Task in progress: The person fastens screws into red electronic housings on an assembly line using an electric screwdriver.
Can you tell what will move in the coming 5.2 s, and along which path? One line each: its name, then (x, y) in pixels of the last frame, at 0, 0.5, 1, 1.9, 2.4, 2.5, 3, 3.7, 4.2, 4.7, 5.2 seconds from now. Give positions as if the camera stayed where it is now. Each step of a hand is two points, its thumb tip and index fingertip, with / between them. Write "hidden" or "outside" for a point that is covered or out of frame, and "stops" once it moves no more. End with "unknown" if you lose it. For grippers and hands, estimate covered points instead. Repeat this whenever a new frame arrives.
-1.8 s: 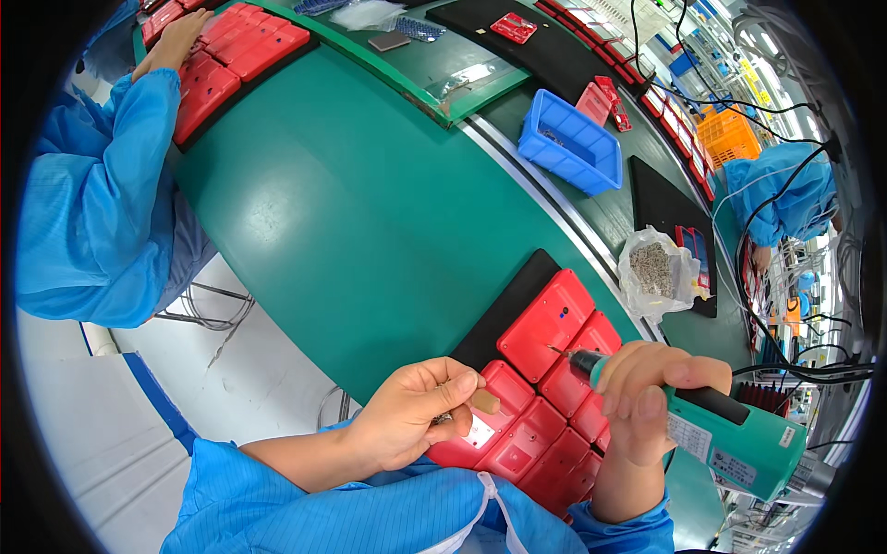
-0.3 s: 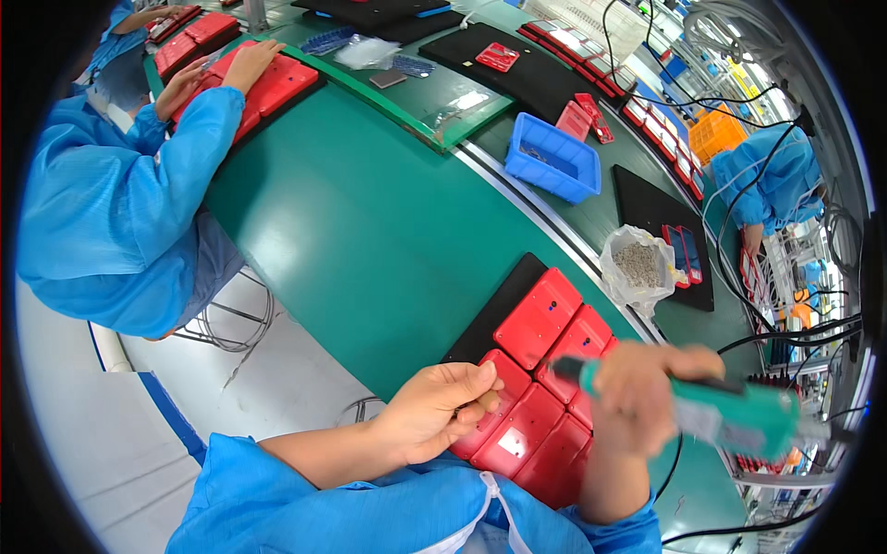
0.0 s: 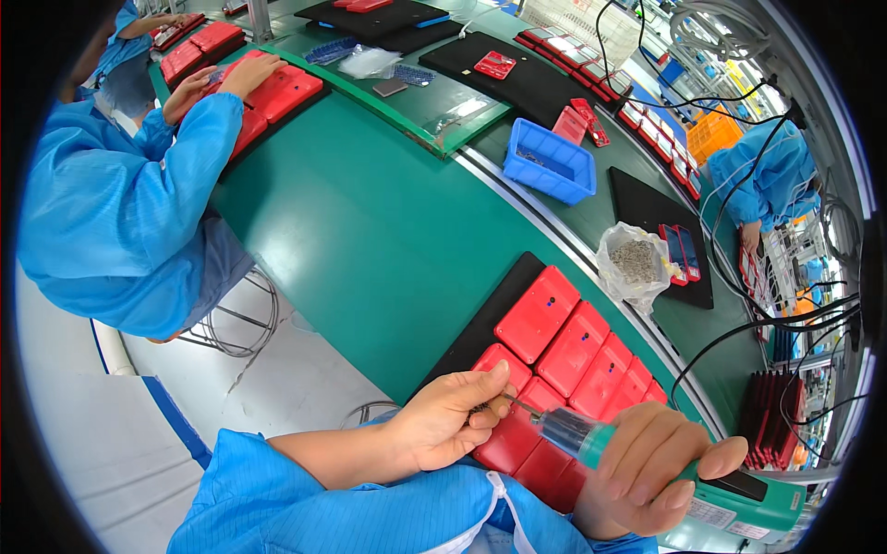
green electric screwdriver: (665, 474) (636, 529) (623, 522) (596, 483) (591, 484) (592, 492) outside outside outside (627, 528) (626, 522)
handful of small screws: (480, 406) (478, 432) (436, 486) (423, 472) (422, 475) (425, 478) (465, 482) (473, 495) (474, 499) hidden hidden
left hand: (498, 363)/(505, 394) (502, 388)/(499, 421) (456, 456)/(480, 463) (442, 434)/(460, 464) (448, 449)/(469, 453) (452, 451)/(468, 457) (494, 450)/(505, 472) (505, 464)/(509, 490) (508, 470)/(509, 503) (490, 473)/(488, 500) (483, 460)/(463, 495)
right hand: (688, 492)/(713, 458) outside/(688, 535) (595, 539)/(627, 499) (537, 472)/(574, 453) (528, 464)/(559, 443) (526, 467)/(561, 449) outside/(665, 551) outside outside (603, 523)/(631, 503) (597, 517)/(628, 498)

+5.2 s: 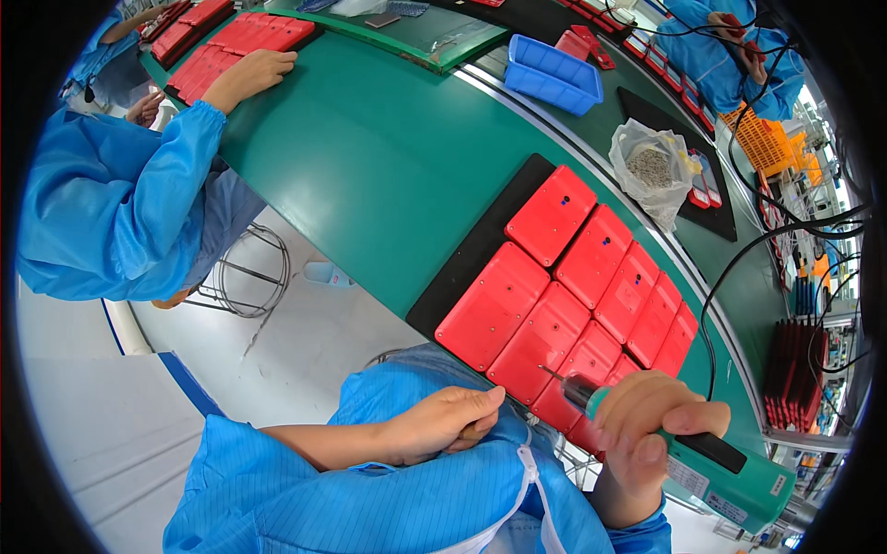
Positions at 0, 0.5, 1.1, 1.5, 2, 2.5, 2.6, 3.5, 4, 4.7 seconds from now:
green electric screwdriver: (676, 449) (677, 430) (692, 453) (687, 517) (680, 534) (698, 529) (699, 526) (687, 535) (683, 530) (697, 531)
handful of small screws: hidden hidden (475, 427) (495, 429) (518, 455) hidden hidden hidden hidden hidden
left hand: (497, 385)/(475, 429) (501, 405)/(507, 423) (511, 397)/(524, 410) (529, 385)/(533, 423) (554, 419)/(552, 456) (551, 442)/(556, 447) (549, 446)/(554, 449) (559, 441)/(569, 441) (557, 421)/(576, 442) (561, 448)/(557, 466)
right hand: (640, 442)/(677, 415) (616, 410)/(660, 394) (661, 428)/(682, 417) (680, 539)/(704, 507) outside/(691, 532) outside/(728, 531) (704, 553)/(729, 528) outside/(725, 541) outside/(722, 543) outside/(730, 536)

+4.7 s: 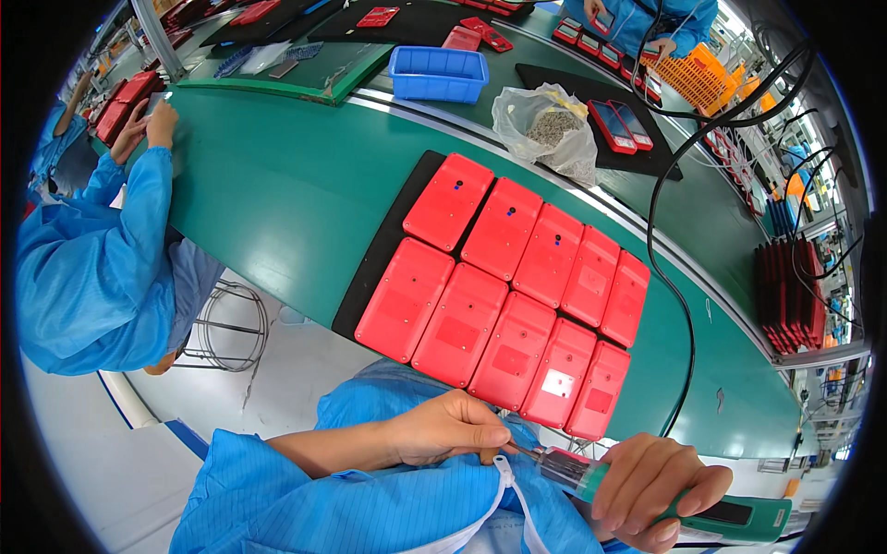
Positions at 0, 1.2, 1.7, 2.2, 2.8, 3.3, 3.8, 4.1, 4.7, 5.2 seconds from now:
green electric screwdriver: (661, 499) (648, 496) (657, 474) (663, 452) (647, 441) (643, 424) (654, 421) (703, 445) (687, 500) (685, 506)
handful of small screws: hidden hidden hidden (457, 431) (417, 425) (414, 411) (446, 416) (467, 419) (515, 423) (516, 435)
left hand: (505, 425)/(513, 446) (501, 408)/(518, 437) (503, 413)/(505, 456) (477, 399)/(502, 427) (419, 398)/(435, 398) (416, 386)/(436, 391) (412, 397)/(430, 408) (465, 398)/(484, 420) (537, 387)/(550, 416) (545, 398)/(552, 435)
right hand: (675, 535)/(708, 501) (668, 535)/(700, 505) (678, 510)/(705, 482) (680, 484)/(710, 450) (630, 455)/(654, 426) (603, 423)/(639, 403) (590, 404)/(628, 390) (704, 438)/(723, 419) (697, 525)/(721, 500) (687, 533)/(712, 513)

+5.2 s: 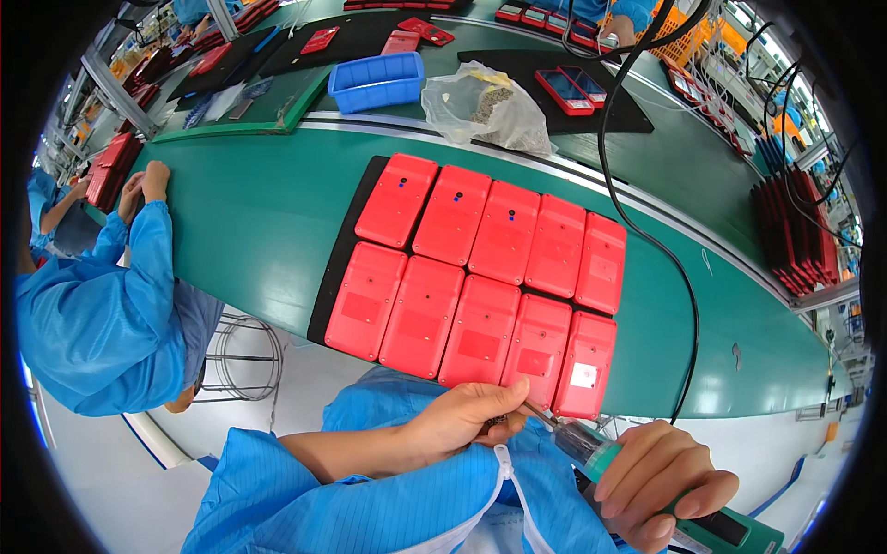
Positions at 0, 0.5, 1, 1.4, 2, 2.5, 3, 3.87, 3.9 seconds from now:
green electric screwdriver: (665, 496) (677, 448) (669, 435) (670, 417) (696, 454) (701, 477) (684, 490) (699, 500) (707, 490)
handful of small screws: (495, 421) hidden hidden hidden hidden (477, 429) (483, 421) (499, 437) (498, 436)
left hand: (519, 380)/(536, 418) (522, 404)/(534, 438) (506, 391)/(495, 440) (498, 408)/(504, 442) (502, 417)/(527, 422) (497, 391)/(512, 404) (504, 380)/(516, 411) (527, 398)/(539, 432) (528, 397)/(545, 431)
right hand: (670, 529)/(700, 505) (649, 445)/(680, 421) (614, 421)/(656, 403) (603, 403)/(643, 383) (683, 441)/(704, 417) (711, 483)/(725, 458) (696, 507)/(715, 477) (700, 510)/(721, 486) (711, 496)/(730, 476)

